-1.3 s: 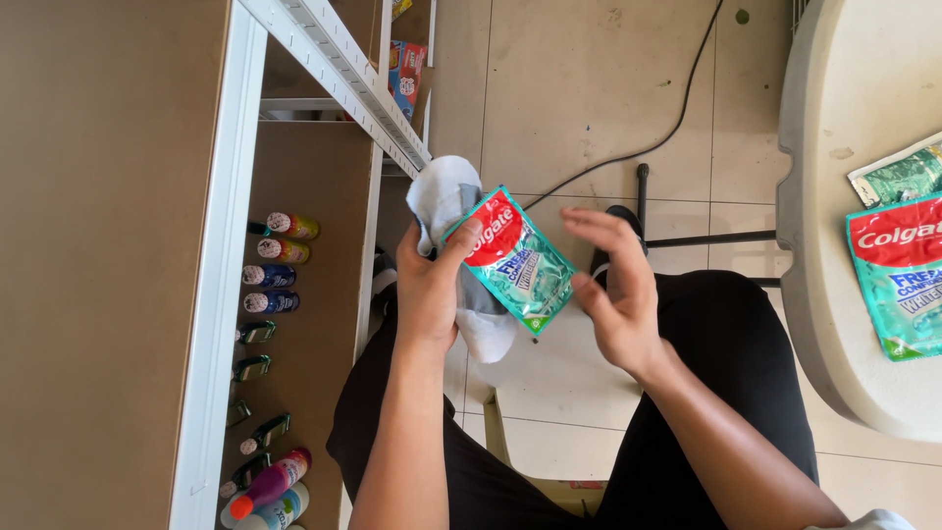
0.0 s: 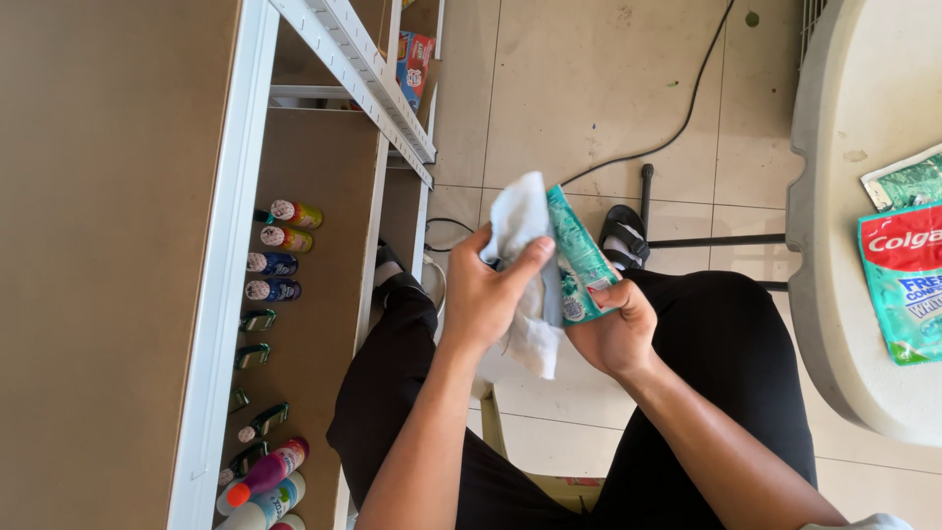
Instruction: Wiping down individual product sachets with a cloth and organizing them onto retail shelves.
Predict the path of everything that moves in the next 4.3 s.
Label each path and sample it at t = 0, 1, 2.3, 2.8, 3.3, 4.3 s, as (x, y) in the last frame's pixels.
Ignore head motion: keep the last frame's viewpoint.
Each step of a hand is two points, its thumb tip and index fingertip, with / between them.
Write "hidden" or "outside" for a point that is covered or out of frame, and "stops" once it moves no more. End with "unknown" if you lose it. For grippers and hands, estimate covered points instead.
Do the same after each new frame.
teal Colgate toothpaste sachet: (580, 256) (585, 255) (585, 236) (562, 217) (559, 217) (576, 224)
white and blue striped cloth: (527, 265) (549, 266) (573, 298) (593, 265) (594, 267) (574, 258)
left hand: (562, 244)/(537, 246) (570, 258)/(552, 264) (593, 300)/(585, 289) (607, 298)/(605, 281) (595, 296)/(606, 284) (566, 289)/(575, 273)
right hand: (599, 304)/(556, 239) (608, 290)/(565, 238) (675, 247)/(607, 183) (646, 239)/(590, 195) (633, 241)/(587, 195) (635, 236)/(591, 226)

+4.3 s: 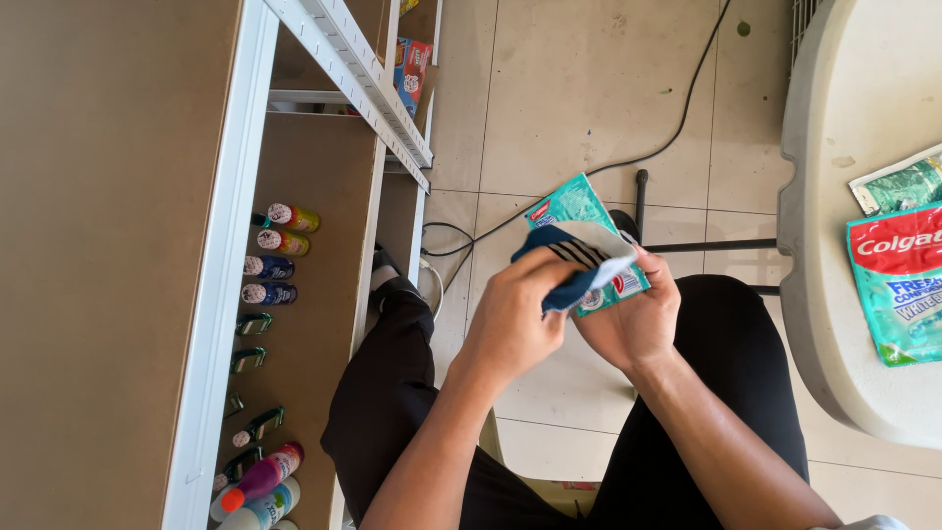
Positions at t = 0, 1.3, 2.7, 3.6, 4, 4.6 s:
teal Colgate toothpaste sachet: (583, 228) (571, 271) (571, 290) (556, 224) (580, 290) (538, 282)
white and blue striped cloth: (580, 262) (520, 262) (544, 247) (595, 273) (572, 256) (494, 224)
left hand: (572, 293)/(582, 277) (533, 235)/(520, 234) (564, 269)/(556, 257) (607, 299)/(606, 288) (574, 272)/(586, 268) (503, 226)/(500, 221)
right hand: (642, 240)/(598, 231) (604, 286)/(549, 226) (620, 265)/(555, 233) (659, 245)/(585, 249) (660, 240)/(567, 250) (575, 299)/(525, 261)

